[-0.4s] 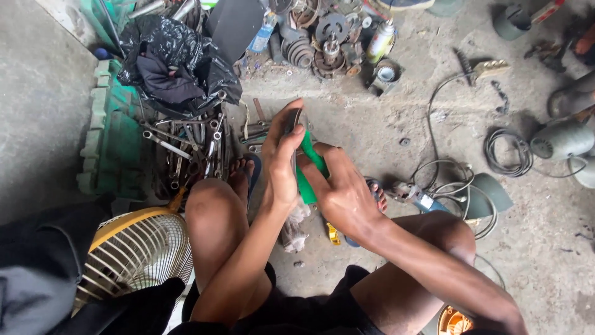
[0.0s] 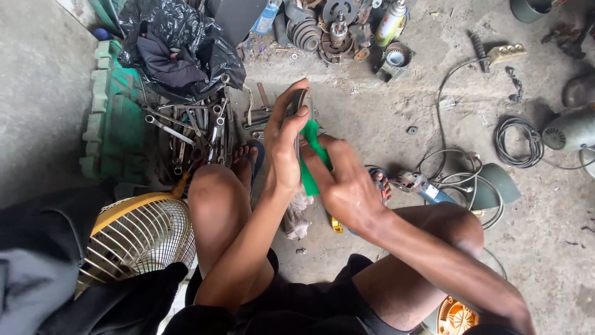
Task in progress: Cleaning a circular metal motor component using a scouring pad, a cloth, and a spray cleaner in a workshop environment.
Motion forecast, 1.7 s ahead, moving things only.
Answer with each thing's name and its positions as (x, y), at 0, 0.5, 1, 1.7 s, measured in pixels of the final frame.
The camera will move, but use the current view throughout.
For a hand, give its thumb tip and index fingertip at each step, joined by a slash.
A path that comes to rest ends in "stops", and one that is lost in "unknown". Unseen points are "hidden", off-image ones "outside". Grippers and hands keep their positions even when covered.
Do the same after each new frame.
circular metal motor component: (300, 130) (308, 128) (308, 131) (317, 142)
green scouring pad: (314, 156) (326, 133) (346, 130) (345, 158)
left hand: (308, 113)/(306, 85) (317, 115)/(315, 83) (309, 113)/(310, 77) (325, 145)/(337, 99)
right hand: (315, 152)/(311, 140) (321, 133)/(314, 128) (345, 130)/(331, 114) (337, 190)/(333, 151)

